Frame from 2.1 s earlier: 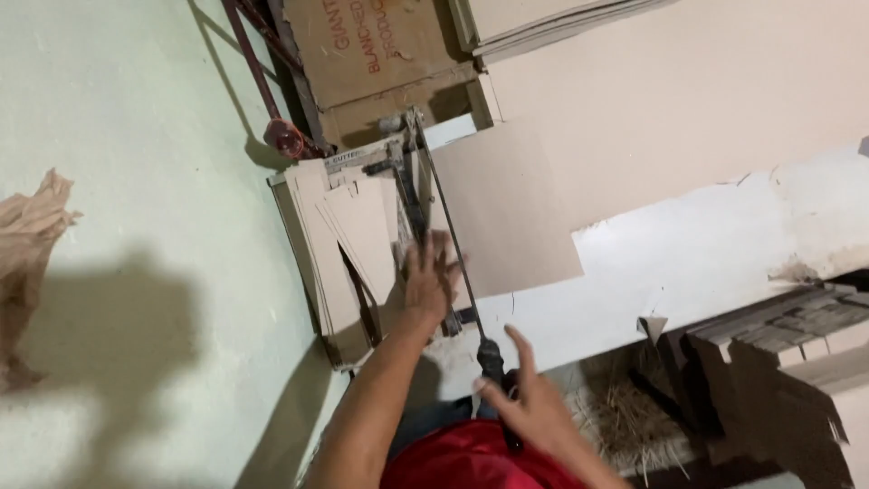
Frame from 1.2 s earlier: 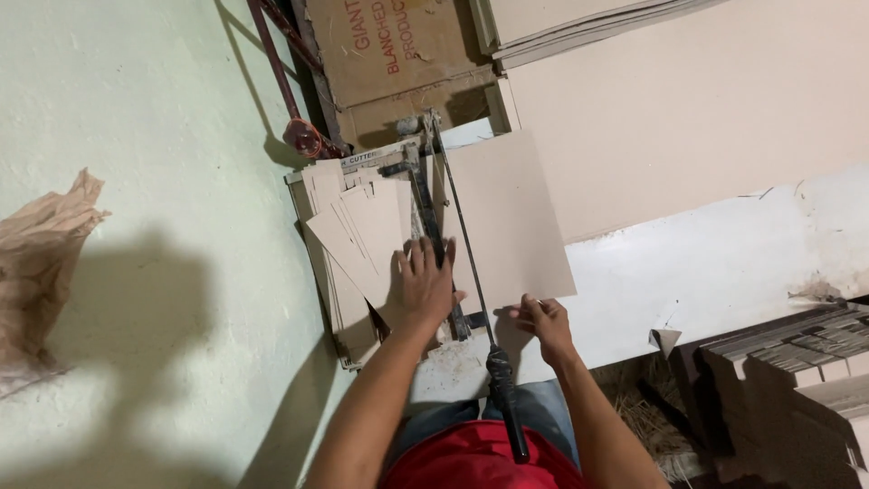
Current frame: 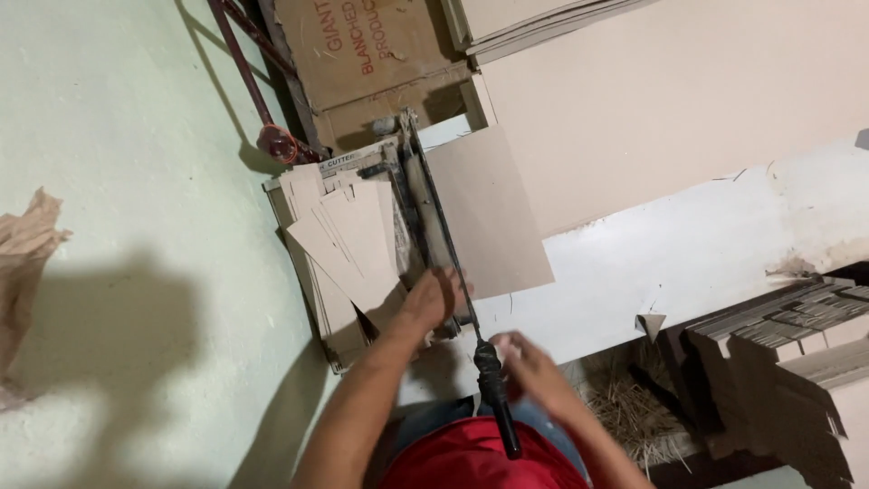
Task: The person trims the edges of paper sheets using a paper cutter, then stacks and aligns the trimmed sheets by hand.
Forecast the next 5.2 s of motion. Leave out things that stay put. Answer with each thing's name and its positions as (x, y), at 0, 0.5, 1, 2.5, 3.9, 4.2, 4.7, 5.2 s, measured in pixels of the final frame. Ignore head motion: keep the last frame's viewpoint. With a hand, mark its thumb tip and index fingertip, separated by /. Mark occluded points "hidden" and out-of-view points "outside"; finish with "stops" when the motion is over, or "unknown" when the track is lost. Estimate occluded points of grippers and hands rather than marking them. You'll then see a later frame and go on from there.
beige paperboard sheet: (486, 215) (489, 232) (467, 220) (475, 220) (458, 223) (470, 220) stops
left hand: (478, 286)/(463, 280) (424, 313)/(427, 303) (450, 287)/(426, 229) (433, 333)/(433, 336) (457, 296)/(433, 236) (457, 294)/(435, 231) (441, 334)/(439, 339) (435, 318)/(426, 317)
right hand: (504, 341)/(489, 345) (531, 298)/(529, 308) (510, 281)/(508, 308) (505, 276)/(535, 248) (472, 377)/(490, 332) (485, 364)/(492, 329) (484, 284)/(509, 260) (499, 278)/(510, 267)

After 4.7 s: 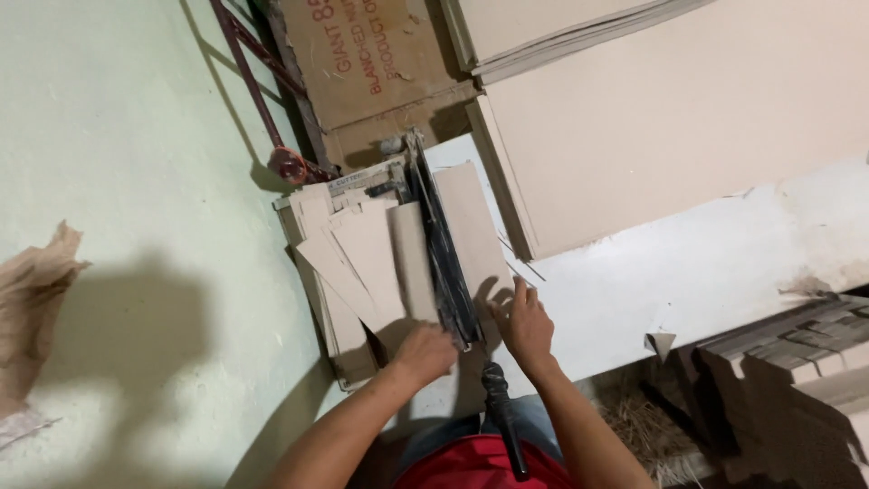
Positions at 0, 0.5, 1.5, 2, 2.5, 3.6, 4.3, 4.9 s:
beige paperboard sheet: (474, 244) (472, 241) (453, 246) (457, 247) (453, 246) (469, 240) (469, 243) (459, 259)
left hand: (446, 356)/(445, 360) (440, 340)/(431, 339) (456, 305)/(439, 252) (455, 308)/(434, 255) (461, 306)/(437, 248) (461, 310)/(438, 247) (423, 356)/(427, 341) (434, 315)/(435, 299)
right hand: (489, 306)/(514, 282) (504, 299)/(516, 288) (489, 289)/(488, 288) (537, 305)/(546, 288) (493, 298)/(490, 270) (478, 400)/(497, 354) (483, 310)/(503, 295) (490, 315)/(487, 300)

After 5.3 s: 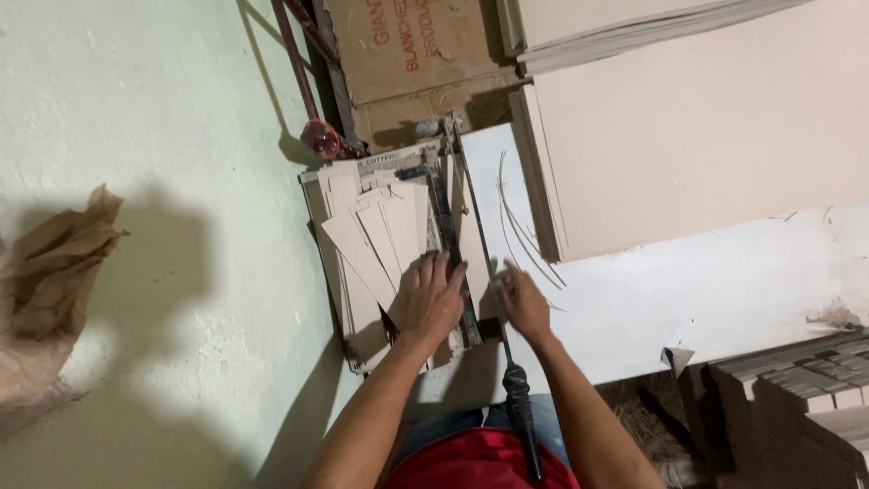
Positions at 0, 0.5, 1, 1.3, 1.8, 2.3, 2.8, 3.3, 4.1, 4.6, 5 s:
beige paperboard sheet: (470, 242) (473, 243) (474, 244) (473, 250) (475, 252) (441, 261) (417, 299) hidden hidden hidden hidden
bunch of thin paper trimmings: (520, 234) (520, 234) (520, 234) (520, 234) (520, 234) (520, 234) (520, 234) (520, 234) (507, 224) (498, 253) (572, 338)
left hand: (465, 293)/(465, 265) (468, 283)/(463, 251) (474, 292)/(458, 242) (477, 298)/(458, 247) (483, 297)/(474, 239) (463, 332)/(477, 329) (415, 329)/(411, 327) (425, 329)/(394, 299) unknown
right hand: (498, 285)/(504, 261) (497, 286)/(492, 276) (513, 308)/(509, 291) (492, 401)/(514, 352) (499, 412)/(523, 356) (502, 415)/(518, 359) (519, 431)/(533, 377) (597, 439)/(609, 408) (493, 265)/(525, 229) (537, 292)/(535, 286) (609, 387)/(603, 383)

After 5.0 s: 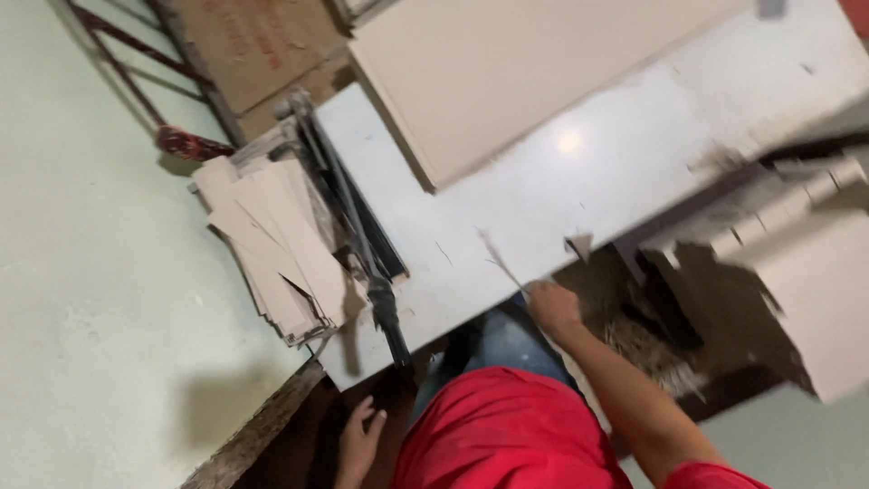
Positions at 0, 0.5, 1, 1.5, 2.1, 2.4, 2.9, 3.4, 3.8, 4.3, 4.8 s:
bundle of beige paperboard strips: (274, 247) (274, 247) (274, 247) (284, 240) (290, 237) (289, 234) (301, 229) (303, 229) (289, 233) (252, 242) (277, 262)
bunch of thin paper trimmings: (505, 268) (669, 408) hidden hidden hidden hidden hidden hidden hidden hidden hidden
left hand: (382, 414)/(371, 397) (376, 390)/(369, 376) (337, 331)/(319, 323) (320, 255)/(289, 271) (307, 256)/(278, 250) (306, 251)/(283, 250) (293, 249)/(293, 249) (286, 253)/(290, 250) (234, 247)/(240, 246) (191, 228)/(222, 244) (218, 251)/(248, 270)
right hand: (539, 299)/(537, 298) (662, 450)/(683, 433) (468, 234)/(463, 210) (304, 247)/(327, 226) (290, 235)/(313, 231) (258, 222)/(305, 237) (262, 234)/(315, 233) (270, 243)/(322, 232) (252, 224)/(292, 222) (219, 244)/(271, 245) (238, 251)/(302, 256)

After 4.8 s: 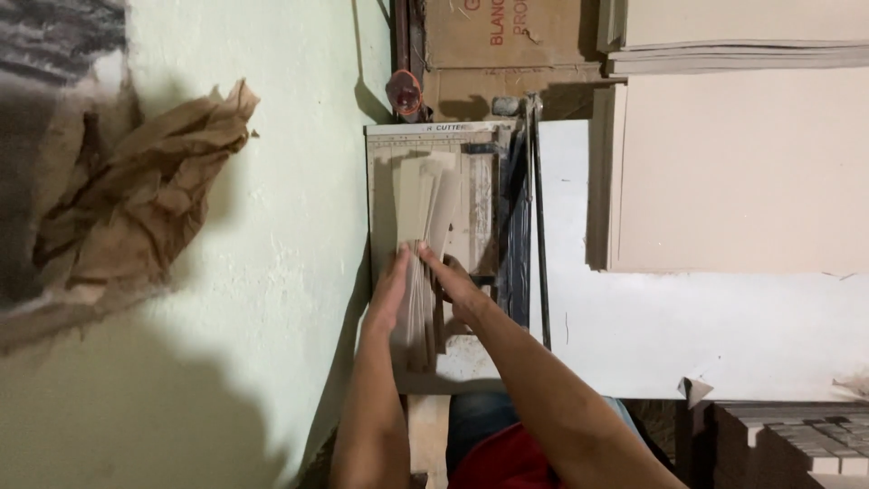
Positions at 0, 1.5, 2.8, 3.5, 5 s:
bundle of beige paperboard strips: (422, 255) (432, 313) (452, 314) (711, 481) (701, 339)
left hand: (405, 237)/(395, 251) (416, 305)/(419, 300) (406, 321)/(416, 314) outside/(622, 400) (668, 361)/(688, 315)
right hand: (420, 243)/(446, 260) (411, 316)/(460, 278) (440, 303)/(462, 282) outside/(619, 458) (683, 361)/(707, 318)

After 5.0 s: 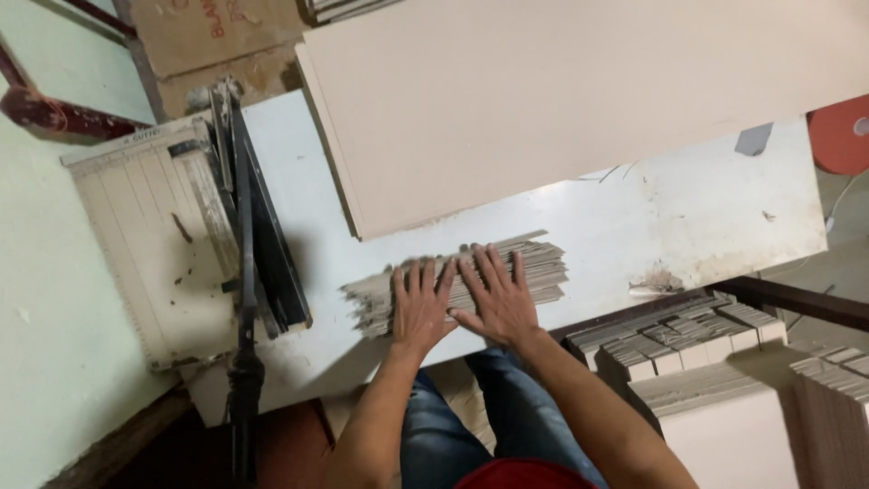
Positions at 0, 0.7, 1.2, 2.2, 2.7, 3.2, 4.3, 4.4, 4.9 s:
bundle of beige paperboard strips: (458, 283) (452, 276) (455, 275) (499, 343) (501, 331) (507, 330) (530, 315) (530, 307) (507, 287)
left hand: (458, 314)/(453, 261) (465, 308)/(453, 250) (461, 307)/(459, 247) (489, 385)/(476, 274) (507, 374)/(487, 255) (507, 366)/(482, 260) (520, 350)/(491, 264) (524, 347)/(494, 262) (491, 321)/(499, 255)
right hand: (446, 312)/(457, 260) (452, 312)/(469, 255) (472, 294)/(482, 244) (500, 376)/(510, 277) (579, 310)/(550, 229) (560, 349)/(521, 271) (468, 401)/(516, 285) (466, 377)/(535, 265) (538, 326)/(553, 243)

